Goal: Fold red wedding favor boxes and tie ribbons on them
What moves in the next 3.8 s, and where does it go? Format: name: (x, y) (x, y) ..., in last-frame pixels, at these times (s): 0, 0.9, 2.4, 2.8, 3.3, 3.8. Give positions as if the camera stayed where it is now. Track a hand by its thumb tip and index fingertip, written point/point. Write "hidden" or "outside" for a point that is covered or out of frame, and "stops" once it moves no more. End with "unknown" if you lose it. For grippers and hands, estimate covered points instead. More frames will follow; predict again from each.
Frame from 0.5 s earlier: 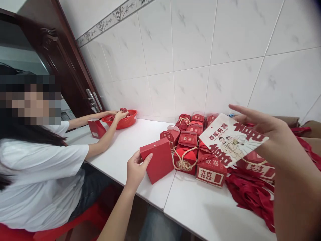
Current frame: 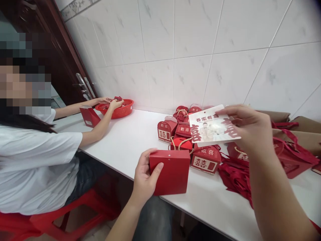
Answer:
plain red favor box: (170, 172) (176, 176) (184, 174) (185, 174) (183, 173) (183, 172)
white printed wedding card: (213, 126) (178, 173) (181, 167) stops
left hand: (162, 162)/(153, 151) (164, 159)/(160, 149) (172, 158)/(171, 153) (165, 156)/(170, 153) (166, 156)/(172, 152) (169, 157)/(172, 152)
right hand: (218, 121)/(216, 115) (189, 160)/(181, 158) (188, 157)/(196, 163) (189, 158)/(196, 165) (190, 158)/(192, 166) unknown

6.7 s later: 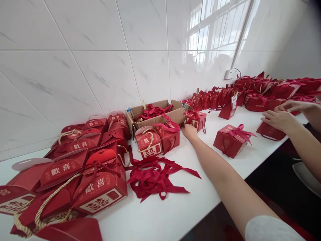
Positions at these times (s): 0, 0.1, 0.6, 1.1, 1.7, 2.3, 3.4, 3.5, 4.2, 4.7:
small gold rivet: hidden hidden hidden (175, 103) (101, 224) outside hidden hidden hidden hidden
right hand: (181, 129)/(184, 127) (181, 128)/(184, 127) (180, 127)/(183, 126) (172, 96)/(174, 100) (104, 224)/(101, 228) outside (145, 176)/(148, 178) (160, 168)/(162, 171) (133, 172)/(134, 175) (139, 174)/(144, 173)

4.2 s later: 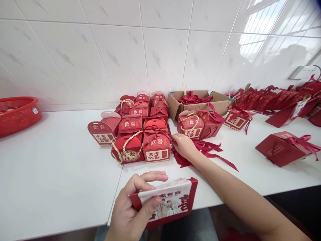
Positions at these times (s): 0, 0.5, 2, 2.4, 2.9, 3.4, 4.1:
plain red favor box: (167, 206) (166, 206) (147, 177) (148, 177) stops
white printed wedding card: (167, 202) (166, 201) (146, 169) (149, 169) stops
dark red handle strap: hidden (175, 142) (142, 127) (136, 125) (130, 128) (136, 138) (146, 135)
left hand: (156, 191)/(150, 196) (156, 191)/(149, 196) (137, 161)/(130, 153) (142, 162)/(137, 156) (145, 162)/(136, 163) (143, 162)/(132, 148) (146, 165)/(142, 176)
right hand: (174, 142)/(173, 144) (177, 145)/(180, 145) (155, 132)/(160, 139) (141, 134)/(146, 135) (137, 139)/(142, 140) (144, 139)/(147, 141) (154, 141)/(159, 151)

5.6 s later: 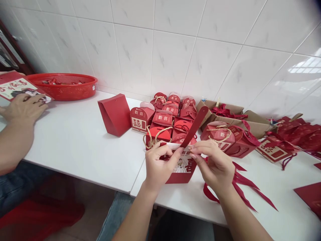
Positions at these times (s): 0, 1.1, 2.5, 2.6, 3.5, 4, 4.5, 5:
plain red favor box: (179, 168) (176, 169) (179, 169) (178, 172) (170, 200) (165, 207) (164, 211) (166, 210)
white printed wedding card: (183, 160) (180, 161) (185, 166) (185, 169) (173, 205) (174, 208) (174, 212) (174, 212)
dark red handle strap: (194, 128) (197, 128) (217, 143) (238, 168) (185, 178) (189, 171) (195, 174) (199, 179)
small gold rivet: (190, 151) (185, 151) (188, 159) (191, 168) (184, 196) (186, 195) hidden hidden
left hand: (180, 149)/(170, 164) (179, 150)/(174, 164) (182, 162)/(163, 153) (182, 169)/(167, 157) (164, 184)/(186, 174) (176, 166)/(177, 162) (182, 184)/(180, 178) (181, 179)/(184, 176)
right hand: (192, 154)/(191, 155) (188, 152)/(187, 152) (187, 160)/(195, 152) (188, 168)/(192, 155) (184, 200)/(187, 195) (187, 197)/(189, 196) (186, 199)/(188, 195) (185, 200)/(186, 193)

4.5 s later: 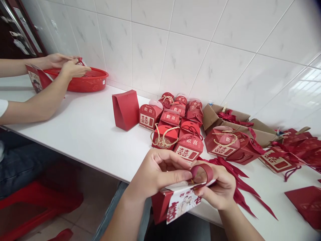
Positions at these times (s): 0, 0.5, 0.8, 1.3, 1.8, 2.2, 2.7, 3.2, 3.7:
plain red favor box: (176, 199) (176, 199) (179, 189) (181, 181) (182, 176) (182, 175) (182, 175) (183, 174) (184, 170)
white printed wedding card: (185, 202) (184, 201) (185, 186) (186, 185) (187, 179) (186, 176) (186, 175) (186, 175) (185, 168)
dark red handle strap: (206, 169) (209, 175) (208, 172) (207, 196) (202, 192) (203, 183) (202, 179) (204, 179) (200, 162)
small gold rivet: hidden hidden hidden (197, 172) (196, 170) hidden hidden hidden (192, 165)
left hand: (193, 178)/(191, 172) (192, 172)/(195, 171) (196, 197)/(195, 164) (192, 180)/(198, 163) (192, 173)/(189, 146) (186, 169)/(186, 147) (186, 168)/(181, 153) (188, 170)/(182, 157) (192, 164)/(177, 148)
right hand: (196, 191)/(198, 188) (194, 193)/(196, 186) (193, 176)/(196, 164) (202, 177)/(200, 177) (202, 173)/(199, 179) (197, 173)/(199, 165) (195, 175)/(193, 165) (198, 173)/(194, 170) (191, 165)/(193, 161)

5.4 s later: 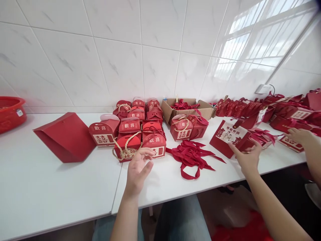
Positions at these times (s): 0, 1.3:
left hand: (151, 161)/(152, 156) (118, 154)/(113, 156)
right hand: (229, 144)/(245, 142) (209, 96)/(206, 93)

